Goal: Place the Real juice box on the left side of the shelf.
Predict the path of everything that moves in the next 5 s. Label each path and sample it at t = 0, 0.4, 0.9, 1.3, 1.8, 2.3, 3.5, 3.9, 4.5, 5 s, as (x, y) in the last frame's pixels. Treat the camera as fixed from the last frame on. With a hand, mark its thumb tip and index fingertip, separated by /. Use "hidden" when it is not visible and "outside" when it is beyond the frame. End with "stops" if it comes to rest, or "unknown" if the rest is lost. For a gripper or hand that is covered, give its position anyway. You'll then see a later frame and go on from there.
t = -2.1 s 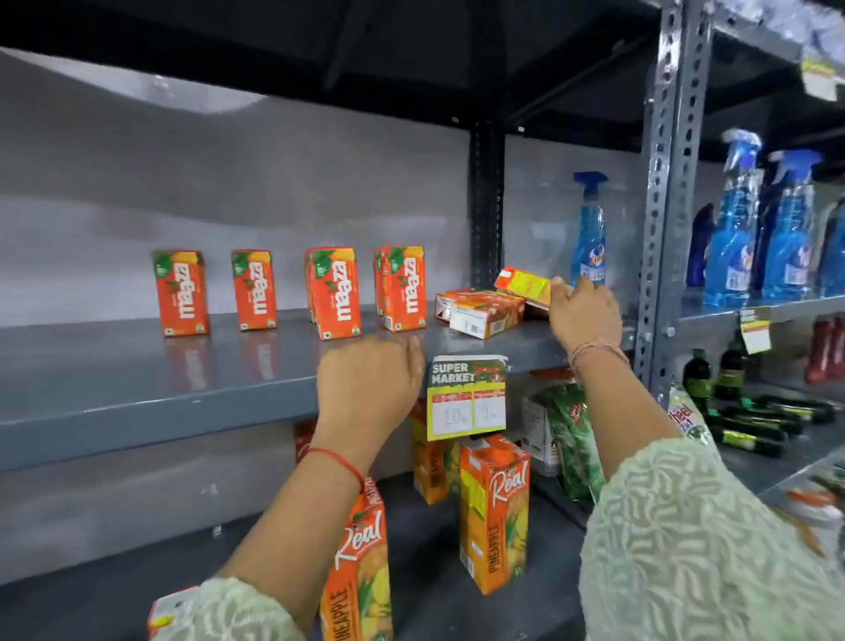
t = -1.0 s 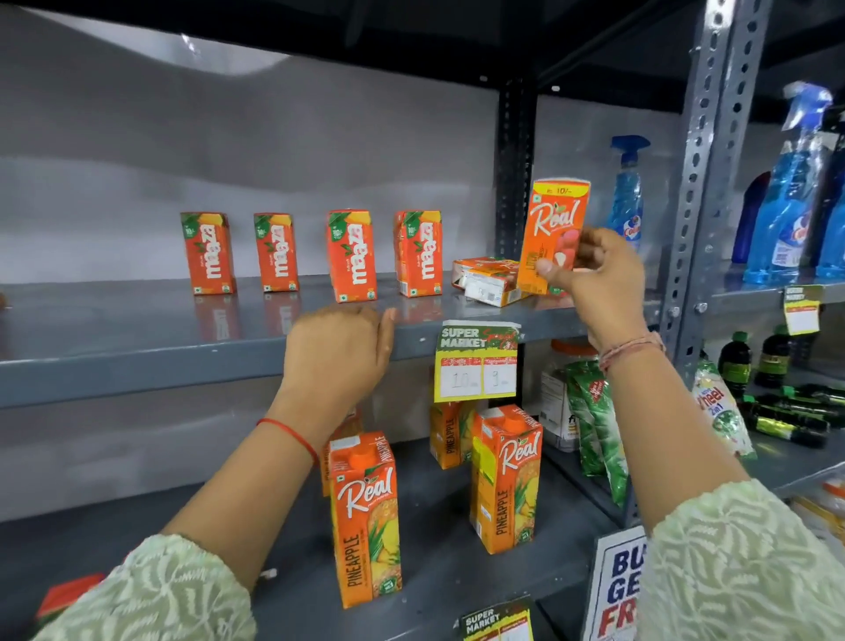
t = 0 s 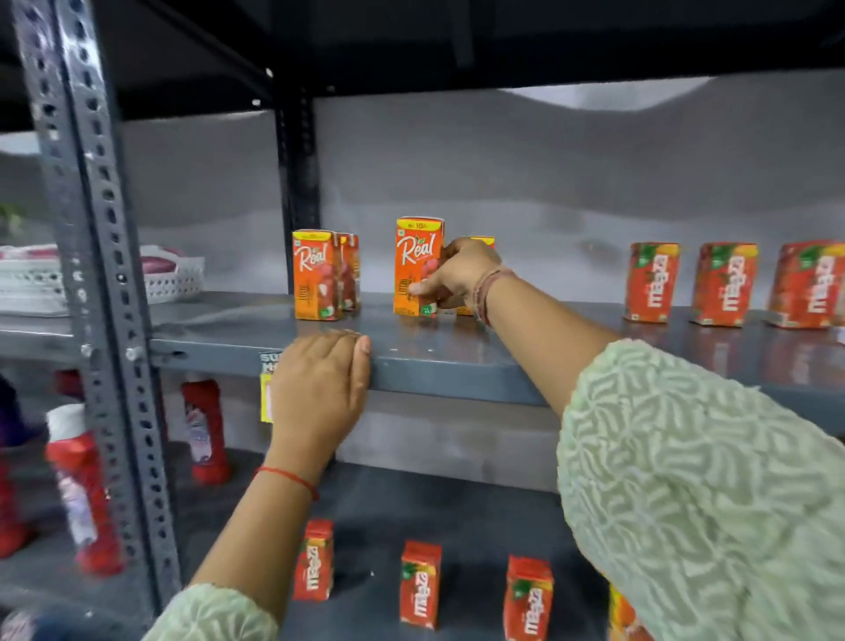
small Real litchi juice box: (417, 266) (392, 277) (366, 277) stops
small Real litchi juice box: outside outside outside outside outside hidden outside (693, 266) (423, 280) (420, 279)
left hand: (355, 336)/(350, 348) (358, 327)/(353, 346) (354, 325)/(353, 346) (355, 323)/(354, 343) (539, 339)/(520, 371) outside outside/(824, 401) (568, 353)/(536, 381) (395, 343)/(389, 352) (394, 338)/(388, 350)
right hand: (399, 289)/(424, 265) (374, 298)/(402, 274) (353, 292)/(383, 281) (354, 294)/(382, 288) (636, 283)/(647, 266) outside outside (699, 315)/(722, 274) (404, 299)/(440, 280) (405, 297)/(438, 285)

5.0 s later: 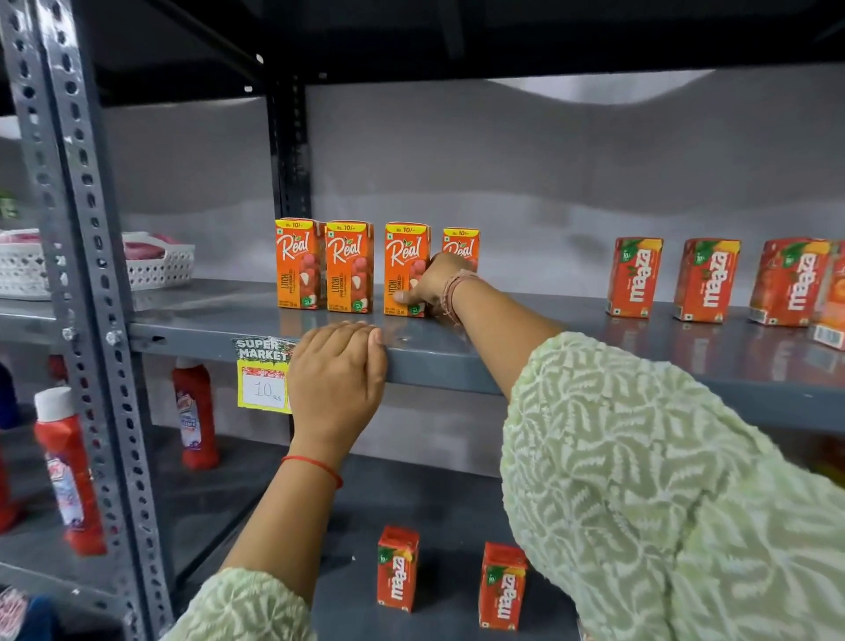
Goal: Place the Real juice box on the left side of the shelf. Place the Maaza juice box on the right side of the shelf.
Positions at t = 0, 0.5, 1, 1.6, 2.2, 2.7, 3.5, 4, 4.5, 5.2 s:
small Real litchi juice box: (407, 270) (388, 270) stops
small Maaza juice box: outside outside outside outside outside outside outside (825, 297) (802, 293) (803, 293)
left hand: (369, 327)/(366, 339) (415, 325)/(406, 354) (827, 356)/(773, 395) outside/(809, 389) outside/(803, 386) outside/(808, 388) outside/(793, 395) (734, 363)/(686, 377) (738, 362)/(689, 378) (760, 357)/(692, 379)
right hand: (387, 287)/(422, 276) (519, 278)/(533, 256) outside outside outside outside outside (773, 325)/(803, 320) (752, 324)/(826, 326) (774, 324)/(810, 328)

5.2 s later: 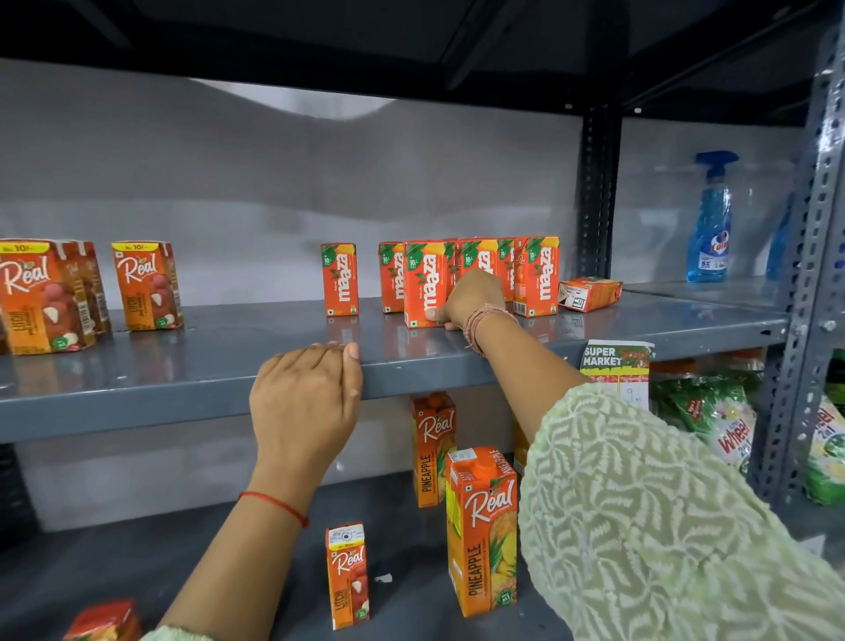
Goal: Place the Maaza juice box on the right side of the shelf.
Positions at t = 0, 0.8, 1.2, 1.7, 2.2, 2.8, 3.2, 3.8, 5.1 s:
small Maaza juice box: (590, 293) (579, 295) (587, 291) (605, 269) (610, 275) (500, 276) (370, 290) (361, 279) (377, 285)
left hand: (357, 343)/(338, 368) (485, 340)/(466, 361) (485, 338)/(463, 347) (484, 341)/(462, 347) (484, 340)/(462, 347) (366, 347)/(349, 365) (289, 344)/(273, 375) stops
right hand: (427, 309)/(444, 308) (607, 274)/(600, 277) (582, 268)/(604, 278) (591, 284)/(612, 268) (607, 303)/(627, 273) (493, 314)/(504, 287) (360, 314)/(387, 299) (353, 299)/(337, 282) (412, 311)/(417, 317)

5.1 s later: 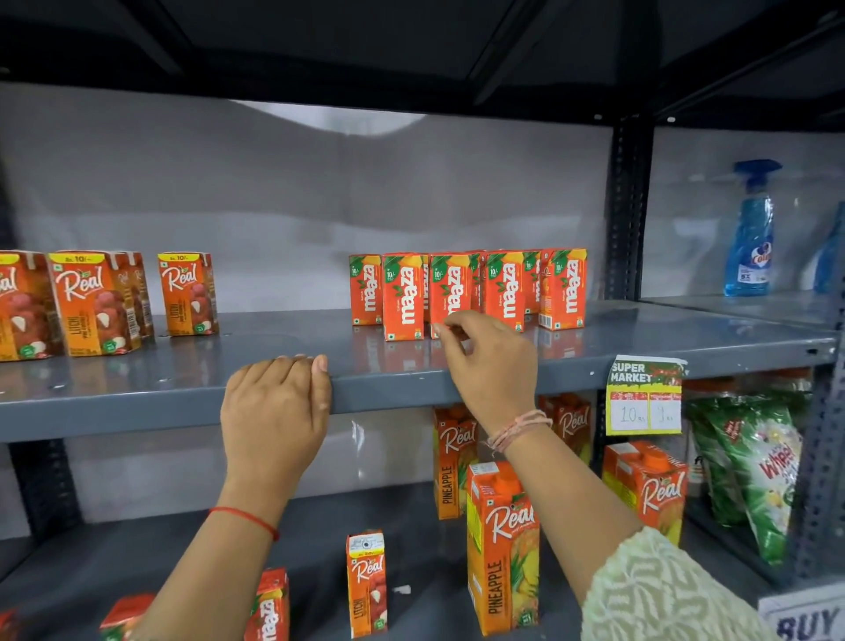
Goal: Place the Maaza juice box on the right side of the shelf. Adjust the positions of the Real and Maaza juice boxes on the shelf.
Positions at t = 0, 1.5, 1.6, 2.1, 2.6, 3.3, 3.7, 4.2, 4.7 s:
small Real litchi juice box: (21, 305) outside outside (7, 305) (49, 304) (61, 304) (63, 304) (55, 305) (55, 305)
small Real litchi juice box: (92, 303) (92, 303) (93, 301) (113, 301) (167, 301) (165, 301) (149, 302) stops
left hand: (315, 355)/(303, 380) outside outside (15, 335)/outside (42, 328)/(29, 321) (41, 332)/(42, 320) (24, 331)/(18, 326) (336, 312)/(324, 295) (400, 336)/(395, 312)
right hand: (436, 323)/(441, 329) (88, 340)/(160, 297) (80, 349)/(152, 309) (98, 345)/(130, 315) (144, 339)/(179, 310) (143, 337)/(178, 311) (143, 345)/(186, 317) (402, 328)/(409, 304) (467, 319)/(469, 309)

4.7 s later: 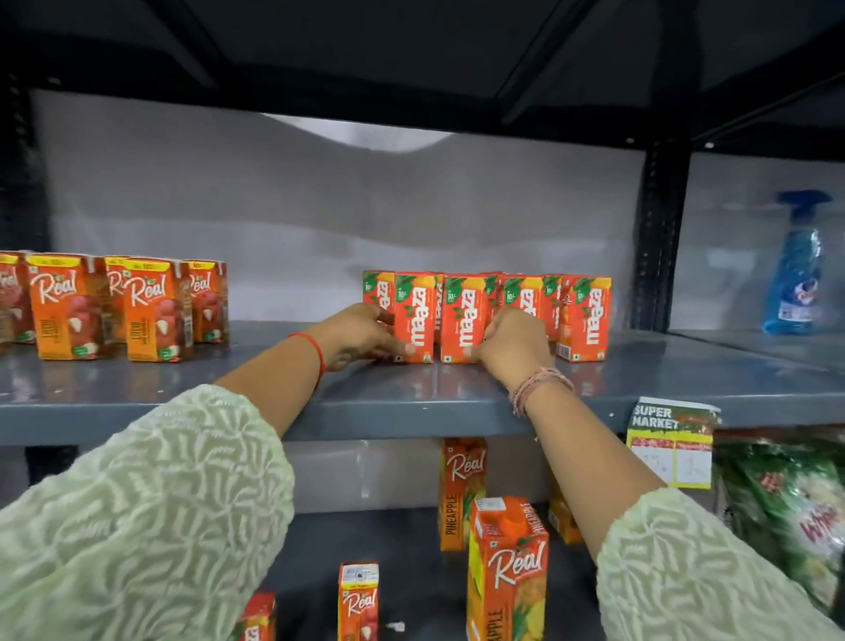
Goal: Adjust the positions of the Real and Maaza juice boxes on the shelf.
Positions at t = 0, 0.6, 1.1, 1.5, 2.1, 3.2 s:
small Maaza juice box: (415, 317) (409, 316) (384, 316) (381, 317) (383, 306) (383, 306)
left hand: (408, 358)/(405, 332) (405, 352)/(396, 335) (378, 349)/(373, 334) (375, 348)/(369, 332) (461, 325)/(447, 312) (500, 330)/(485, 328)
right hand: (479, 344)/(482, 334) (469, 339)/(482, 336) (474, 339)/(481, 332) (473, 341)/(477, 334) (568, 332)/(582, 319) (579, 344)/(596, 322)

